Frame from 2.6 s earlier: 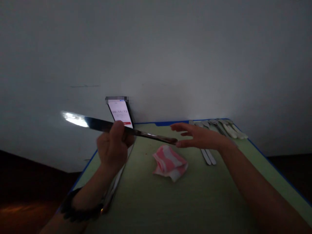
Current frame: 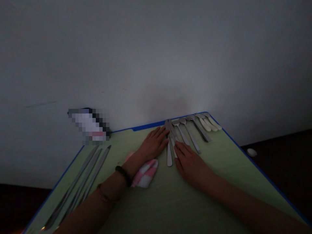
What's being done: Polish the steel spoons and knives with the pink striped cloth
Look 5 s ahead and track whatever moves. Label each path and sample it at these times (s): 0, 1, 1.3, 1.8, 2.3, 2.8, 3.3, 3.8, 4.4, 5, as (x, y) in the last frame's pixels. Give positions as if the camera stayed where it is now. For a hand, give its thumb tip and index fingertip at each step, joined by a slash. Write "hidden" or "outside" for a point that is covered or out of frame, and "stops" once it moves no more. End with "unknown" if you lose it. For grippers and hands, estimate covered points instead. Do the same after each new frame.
steel table knife: (169, 143) (169, 145) (170, 146) (170, 145) (170, 145) (169, 146) (166, 146) (166, 146) (169, 146) (162, 145)
steel table knife: (173, 140) (172, 143) (173, 143) (173, 143) (174, 144) (174, 145) (170, 146) (171, 144) stops
steel table knife: (176, 137) (176, 140) stops
left hand: (167, 141)/(170, 132) (169, 143)/(170, 132) (171, 145)/(171, 132) (171, 144)/(173, 133) (171, 144)/(174, 135) (171, 144)/(174, 139) (170, 143)/(174, 144) (173, 141)/(175, 143) (172, 143)/(172, 145) (162, 148)/(166, 151)
right hand: (176, 159)/(173, 147) (178, 164)/(176, 151) (183, 164)/(177, 153) (186, 163)/(178, 152) (185, 163)/(178, 153) (182, 164)/(177, 153) (181, 164)/(176, 153) (183, 162)/(176, 150) (175, 168)/(175, 152) (176, 168)/(175, 153)

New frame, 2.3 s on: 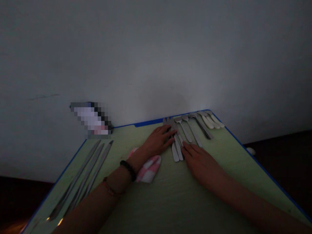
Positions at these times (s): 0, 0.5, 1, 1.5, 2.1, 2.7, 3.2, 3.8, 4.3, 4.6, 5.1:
steel table knife: (173, 141) (172, 142) (168, 142) (168, 142) (172, 142) (165, 141) (168, 141) (173, 141) stops
left hand: (174, 140)/(177, 131) (174, 140)/(177, 135) (173, 139)/(176, 140) (175, 138)/(177, 140) (174, 139)/(175, 141) (164, 144)/(169, 147) (170, 141)/(172, 143) (169, 140)/(174, 133) (173, 140)/(175, 131) (174, 140)/(175, 129) (174, 140)/(173, 129)
right hand: (188, 159)/(180, 149) (184, 160)/(179, 149) (184, 160)/(179, 150) (185, 158)/(178, 146) (178, 164)/(178, 148) (179, 163)/(178, 149) (180, 162)/(177, 148) (185, 160)/(179, 146) stops

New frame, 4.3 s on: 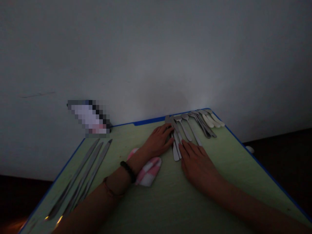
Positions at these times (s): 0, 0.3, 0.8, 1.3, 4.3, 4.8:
pink and white striped cloth: (148, 171) (148, 171) (148, 171) (148, 171) hidden (138, 138)
steel table knife: (173, 140) (173, 140) (173, 140) (173, 141) (157, 143) (157, 143)
steel table knife: (96, 170) (96, 170) (96, 170) (96, 170) (117, 171) (127, 170)
steel table knife: (176, 138) (177, 139) (176, 138) (177, 139) (162, 142) (162, 142)
steel table knife: (179, 136) (180, 136) (180, 136) (180, 136) (173, 140) (173, 140)
left hand: (173, 139)/(176, 130) (174, 139)/(175, 128) (174, 139)/(173, 128) (174, 139)/(175, 128) (126, 151)/(128, 154) (140, 152)/(138, 149)

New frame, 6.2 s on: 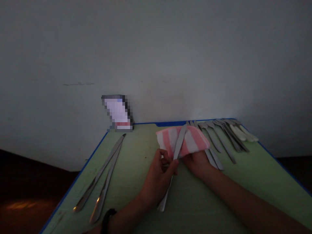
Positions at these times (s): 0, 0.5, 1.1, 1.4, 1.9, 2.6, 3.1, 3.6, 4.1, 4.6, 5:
pink and white striped cloth: (183, 141) (172, 143) (179, 134) (179, 136) (173, 144) (175, 136) (175, 141) (172, 141) (171, 139) (174, 126) (179, 124)
steel table knife: (174, 163) (174, 167) (171, 156) (173, 156) (178, 160) (177, 158) (178, 160) (176, 165) (176, 161) (175, 150) (180, 151)
left hand: (177, 161)/(170, 160) (179, 164)/(174, 161) (173, 159)/(176, 159) (176, 165)/(181, 168) (180, 172)/(184, 177) (180, 171)/(184, 173) (180, 171)/(184, 176) (180, 171)/(186, 159) (179, 168)/(178, 154) (174, 157)/(176, 164) (178, 160)/(176, 179)
right hand: (189, 136)/(184, 135) (181, 138)/(178, 144) (192, 131)/(185, 131) (193, 131)/(187, 131) (180, 139)/(176, 141) (185, 134)/(184, 134) (185, 134)/(180, 137) (180, 137)/(176, 139) (180, 138)/(177, 142) (187, 124)/(182, 124) (196, 114)/(187, 115)

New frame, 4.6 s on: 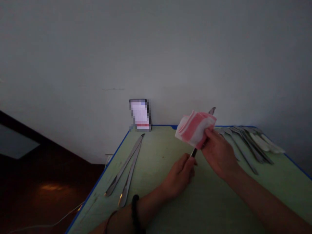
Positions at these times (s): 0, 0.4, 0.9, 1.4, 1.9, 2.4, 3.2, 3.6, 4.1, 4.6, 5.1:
pink and white striped cloth: (195, 129) (201, 127) (200, 130) (194, 137) (227, 124) (211, 135) (205, 131) (212, 125) (190, 144) (214, 130) (208, 130)
steel table knife: (195, 151) (201, 152) (200, 153) (196, 155) (211, 154) (204, 157) (202, 154) (205, 152) (193, 154) (204, 155) (201, 155)
left hand: (194, 158)/(195, 165) (198, 161)/(196, 179) (198, 161)/(196, 176) (198, 160)/(195, 175) (203, 168)/(204, 178) (199, 167)/(198, 180) (198, 163)/(196, 175) (198, 163)/(196, 175) (192, 160)/(194, 170) (198, 169)/(199, 170) (196, 167)/(195, 170)
right hand: (208, 127)/(204, 128) (220, 118)/(210, 119) (217, 123)/(205, 123) (210, 132)/(202, 144) (235, 118)/(226, 123) (224, 125)/(213, 135) (221, 125)/(210, 128) (231, 122)/(216, 121) (204, 137)/(195, 136) (230, 123)/(213, 123) (224, 124)/(210, 126)

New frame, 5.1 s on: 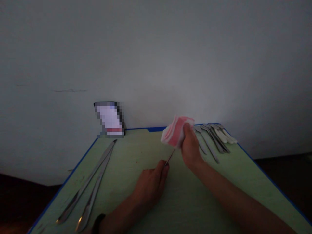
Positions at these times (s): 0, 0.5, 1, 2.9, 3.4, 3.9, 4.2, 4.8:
pink and white striped cloth: (176, 131) (160, 145) (190, 120) (175, 133) (166, 146) (182, 131) (167, 146) (166, 147)
steel table knife: (171, 155) (164, 155) (182, 152) (180, 152) (171, 152) (177, 150) (170, 155) (169, 155)
left hand: (168, 168)/(168, 171) (162, 159)/(164, 170) (174, 177)/(180, 177) (176, 181)/(168, 197) (167, 164)/(168, 172) (169, 166)/(169, 178) (168, 163)/(167, 173) (166, 159)/(166, 172)
right hand: (188, 124)/(178, 127) (171, 136)/(166, 146) (202, 113)/(192, 116) (184, 129)/(180, 141) (172, 141)/(171, 152) (190, 127)/(185, 139) (174, 142)/(175, 157) (175, 143)/(172, 154)

